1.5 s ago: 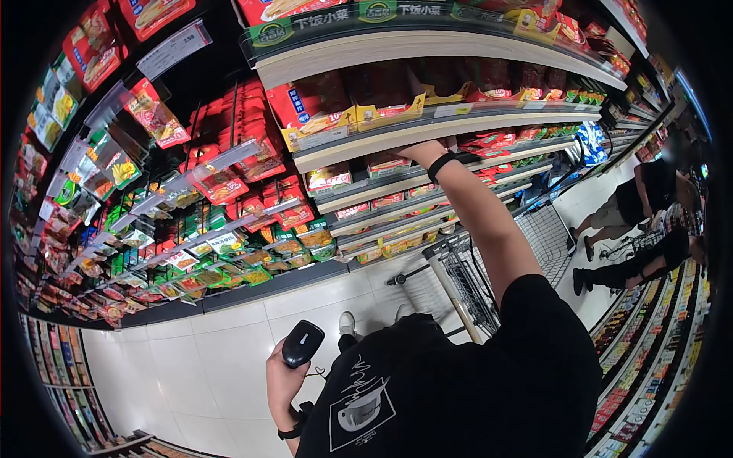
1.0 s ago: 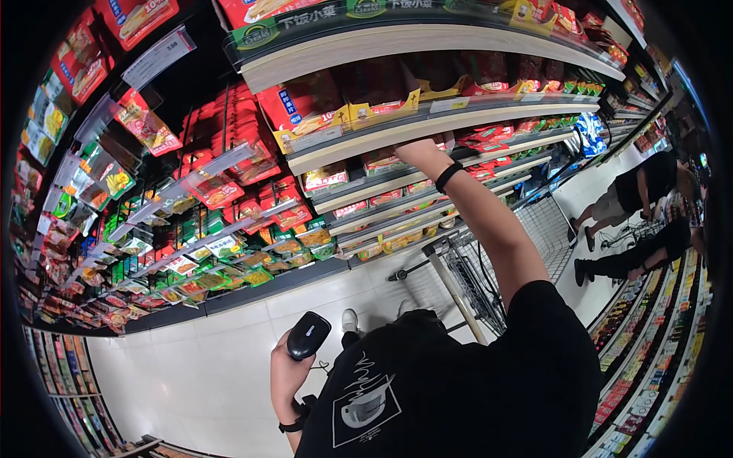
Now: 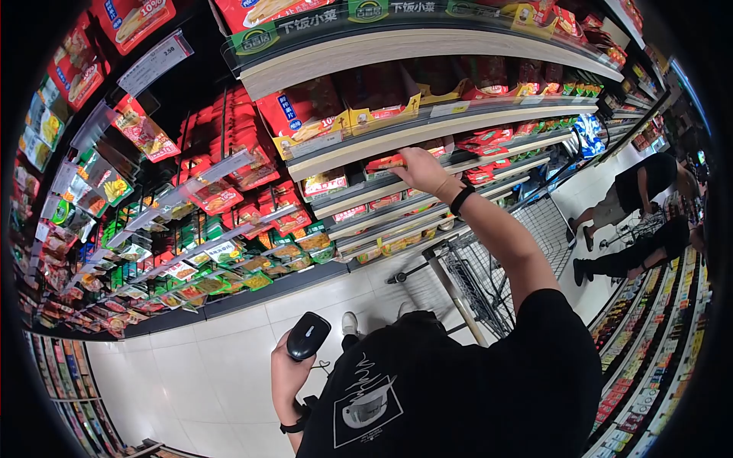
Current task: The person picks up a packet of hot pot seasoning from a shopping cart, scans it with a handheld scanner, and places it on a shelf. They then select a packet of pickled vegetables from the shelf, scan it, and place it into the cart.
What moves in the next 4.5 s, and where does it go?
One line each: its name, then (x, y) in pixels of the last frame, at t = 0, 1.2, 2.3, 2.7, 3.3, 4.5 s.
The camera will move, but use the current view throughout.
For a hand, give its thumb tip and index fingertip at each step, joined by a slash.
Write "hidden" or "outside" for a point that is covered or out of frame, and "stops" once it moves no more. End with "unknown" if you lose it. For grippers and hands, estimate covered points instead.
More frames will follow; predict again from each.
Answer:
black handheld barcode scanner: hidden (336, 301) (398, 299) (394, 300) (404, 294) (405, 295)
red food packet with green stripe: (387, 163) (503, 222) (491, 262) (476, 265) (475, 266) (464, 273)
red food packet with pictured front: hidden (482, 230) (489, 252) (477, 249) (477, 249) hidden
right hand: (391, 170)/(395, 155) (524, 229)/(523, 222) (502, 250)/(501, 253) (486, 255)/(487, 257) (489, 255)/(489, 255) (478, 270)/(475, 273)

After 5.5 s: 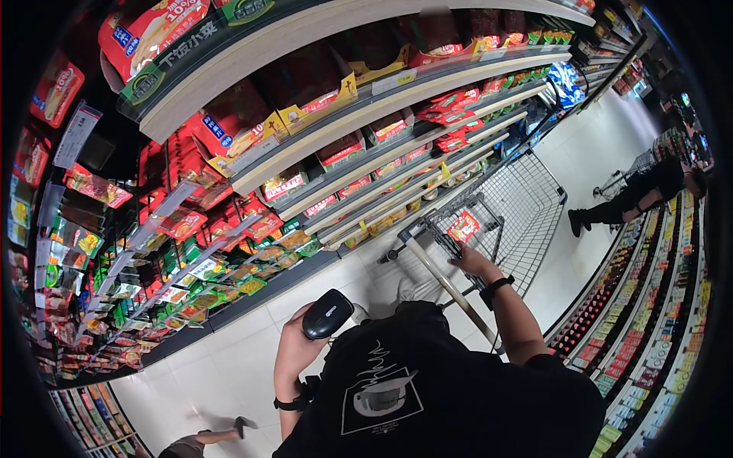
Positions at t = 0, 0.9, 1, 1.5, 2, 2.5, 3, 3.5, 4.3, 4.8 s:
black handheld barcode scanner: (326, 315) (315, 340) (320, 341) (343, 362) (382, 403) (378, 419) (323, 413) (318, 390) (313, 364) (314, 372)
metal shopping cart: (493, 235) (479, 261) (479, 261) (479, 278) (481, 306) (480, 320) (465, 322) (462, 313) (472, 279) (472, 279)
red food packet with green stripe: (464, 227) (464, 227) (464, 227) (464, 227) (464, 227) (464, 227) (464, 227) (464, 227) (464, 227) (435, 279)
left hand: (328, 333)/(326, 310) (313, 355)/(315, 337) (316, 355)/(319, 338) (339, 377)/(342, 360) (374, 416)/(382, 398) (372, 431)/(380, 416) (318, 426)/(323, 412) (311, 403)/(316, 391) (317, 374)/(313, 353) (318, 386)/(310, 358)
right hand: (447, 260)/(455, 241) (437, 287)/(443, 282) (436, 293)/(441, 286) (432, 322)/(431, 304) (433, 340)/(429, 331) (429, 351)/(430, 346) (418, 357)/(422, 348) (410, 351)/(419, 340) (436, 288)/(443, 295) (434, 275)/(445, 280)

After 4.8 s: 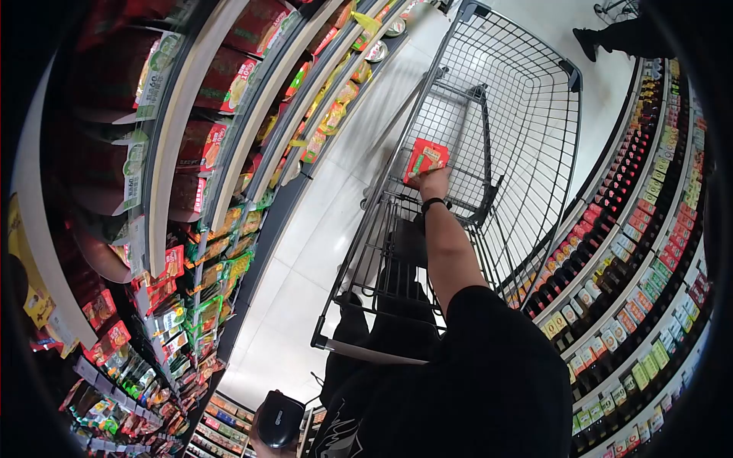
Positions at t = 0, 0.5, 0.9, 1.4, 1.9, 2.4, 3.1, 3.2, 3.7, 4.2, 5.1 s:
black handheld barcode scanner: (279, 419) (270, 413) (259, 423) (269, 430) (245, 412) (233, 424) (247, 431) (245, 430) (247, 403) (305, 362) (279, 373)
red food packet with green stripe: (427, 161) (477, 177) outside outside (263, 417) (115, 275) (97, 224) hidden hidden hidden hidden
left hand: (291, 431)/(270, 407) (287, 425)/(267, 408) (273, 433)/(273, 427) (283, 442)/(278, 431) (262, 426)/(260, 417) (251, 430)/(250, 427) (261, 436)/(261, 432) (260, 434)/(260, 431) (262, 413)/(262, 407) (316, 377)/(305, 360) (299, 380)/(293, 377)
right hand: (418, 170)/(437, 169) (471, 166)/(475, 156) (500, 277)/(488, 290) (311, 361)/(308, 368) (291, 295)/(290, 299) (134, 194)/(144, 171) (121, 162)/(129, 152) (115, 189)/(118, 179) (430, 241)/(440, 227) (462, 195)/(465, 199) (421, 162)/(438, 147)

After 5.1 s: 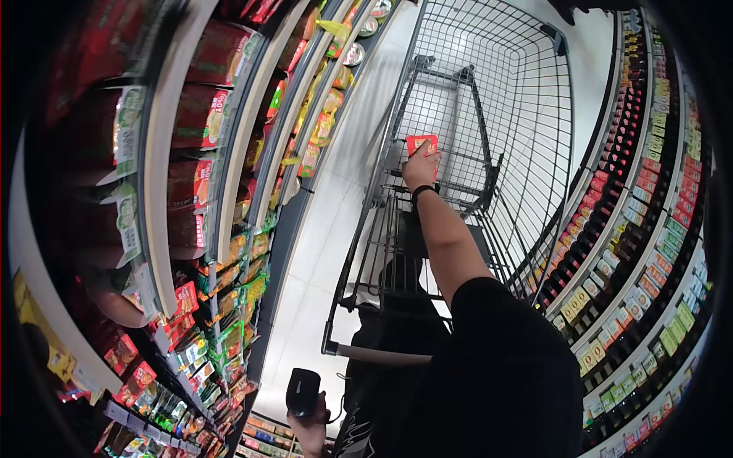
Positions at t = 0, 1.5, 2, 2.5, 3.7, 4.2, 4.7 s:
black handheld barcode scanner: (302, 393) (293, 445) (307, 446) (291, 451) (268, 451) (274, 453) (283, 455)
red food packet with pictured front: (421, 152) (281, 401) (288, 406) (296, 419) (263, 397) (212, 336) (100, 252)
left hand: (323, 398)/(317, 395) (308, 451)/(304, 446) (321, 452)/(319, 446) (309, 455)/(298, 445) (287, 454)/(269, 441) (287, 455)/(271, 439) (293, 457)/(279, 443)
right hand: (416, 160)/(431, 141) (287, 411)/(276, 399) (294, 413)/(282, 401) (309, 425)/(296, 418) (277, 401)/(270, 379) (236, 336)/(229, 316) (84, 236)/(83, 209)

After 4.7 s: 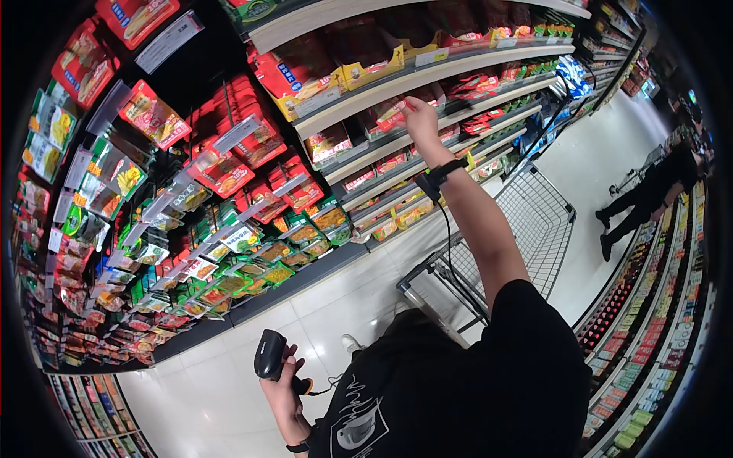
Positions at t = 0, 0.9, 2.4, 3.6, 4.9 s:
black handheld barcode scanner: (270, 355) (276, 365) (270, 350) (387, 293) (321, 285)
metal shopping cart: (504, 250) (504, 250) (507, 270) (527, 248) (531, 236)
red food packet with pictured front: (393, 116) (373, 123) hidden hidden hidden
left hand: (292, 357)/(278, 342) (295, 366)/(287, 356) (281, 366)/(282, 354) (395, 313)/(395, 297) (327, 303)/(328, 299)
right hand: (400, 104)/(402, 100) (390, 146)/(389, 138) (479, 357)/(486, 360) (504, 337)/(507, 338) (492, 288)/(501, 294)

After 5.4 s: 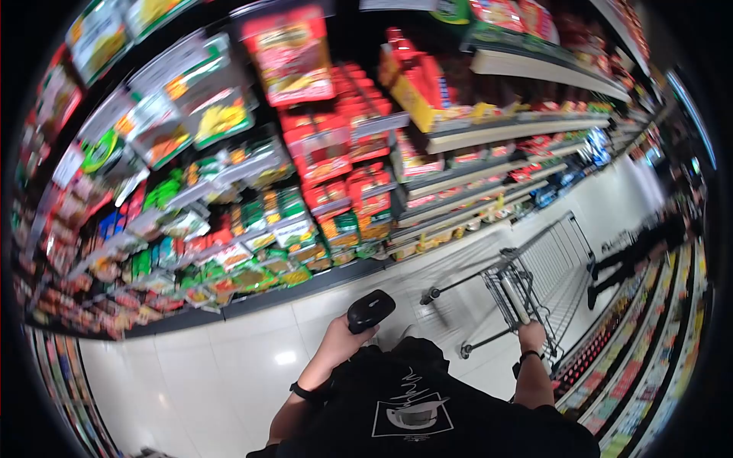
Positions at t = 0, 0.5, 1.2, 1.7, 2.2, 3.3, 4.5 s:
black handheld barcode scanner: (370, 310) (347, 332) (431, 383) (433, 415) (388, 452) outside (153, 438)
metal shopping cart: (538, 281) (537, 282) (568, 289) (569, 298) (564, 313) (495, 377) (357, 399)
left hand: (378, 326)/(373, 323) (357, 348)/(354, 346) (443, 395)/(439, 383) (446, 425)/(440, 414) outside/(400, 457) outside (160, 444)/(159, 437)
right hand: (523, 325)/(528, 327) (525, 320)/(530, 321) (535, 310)/(537, 316) (548, 311)/(547, 313) (545, 331)/(547, 331) (473, 384)/(482, 380) (335, 394)/(347, 395)

